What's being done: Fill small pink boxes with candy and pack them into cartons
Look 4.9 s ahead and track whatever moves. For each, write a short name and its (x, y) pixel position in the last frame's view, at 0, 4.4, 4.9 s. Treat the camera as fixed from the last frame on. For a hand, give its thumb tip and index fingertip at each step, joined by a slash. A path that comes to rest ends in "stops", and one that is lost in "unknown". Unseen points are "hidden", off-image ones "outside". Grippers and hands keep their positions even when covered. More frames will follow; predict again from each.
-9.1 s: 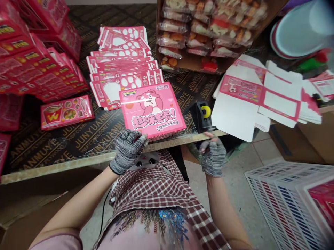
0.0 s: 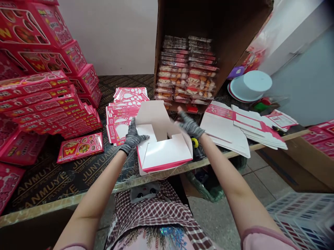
pink bear-print carton with white interior: (162, 142) (165, 129) (165, 129)
bunch of small pink candy boxes: (35, 92) (112, 158) (94, 163)
right hand: (178, 116)/(179, 105) (122, 177)/(108, 150) (114, 175)/(105, 140)

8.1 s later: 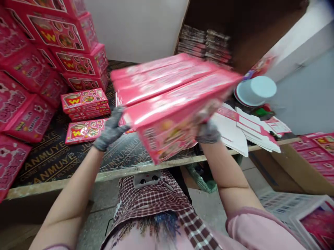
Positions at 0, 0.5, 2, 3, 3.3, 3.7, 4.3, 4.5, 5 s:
pink bear-print carton with white interior: (174, 132) (173, 140) (168, 133) (168, 139) (169, 140) (170, 138) (171, 138) (172, 137) (175, 136)
bunch of small pink candy boxes: (151, 129) (205, 104) (165, 128) hidden hidden hidden hidden hidden hidden

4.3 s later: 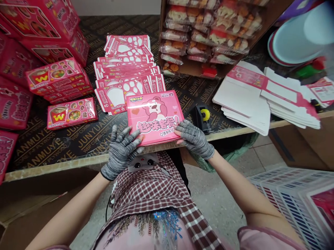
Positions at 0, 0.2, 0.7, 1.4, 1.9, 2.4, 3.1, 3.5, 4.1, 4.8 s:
left hand: (141, 146)/(144, 138) (143, 144)/(143, 141) (167, 138)/(173, 137) (172, 138)/(173, 138) (181, 133)/(183, 134) (183, 130)/(184, 130) (171, 133)/(176, 131) (175, 137)/(177, 130) (176, 132)/(179, 131) (176, 132)/(178, 131)
right hand: (177, 140)/(172, 133) (177, 139)/(170, 136) (186, 137)/(181, 134) (196, 134)/(194, 126) (207, 126)/(207, 127) (211, 135)/(209, 137) (184, 133)/(180, 139) (179, 132)/(180, 144) (209, 126)/(210, 127) (213, 135)/(212, 137)

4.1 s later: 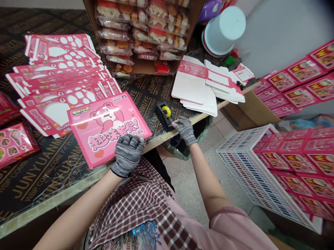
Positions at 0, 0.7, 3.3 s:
pink bear-print carton with white interior: (109, 128) (109, 129) outside
left hand: (140, 140)/(143, 138) (141, 139)/(143, 137) outside
right hand: (173, 122)/(174, 123) (178, 130)/(178, 132) (96, 158)/(89, 126)

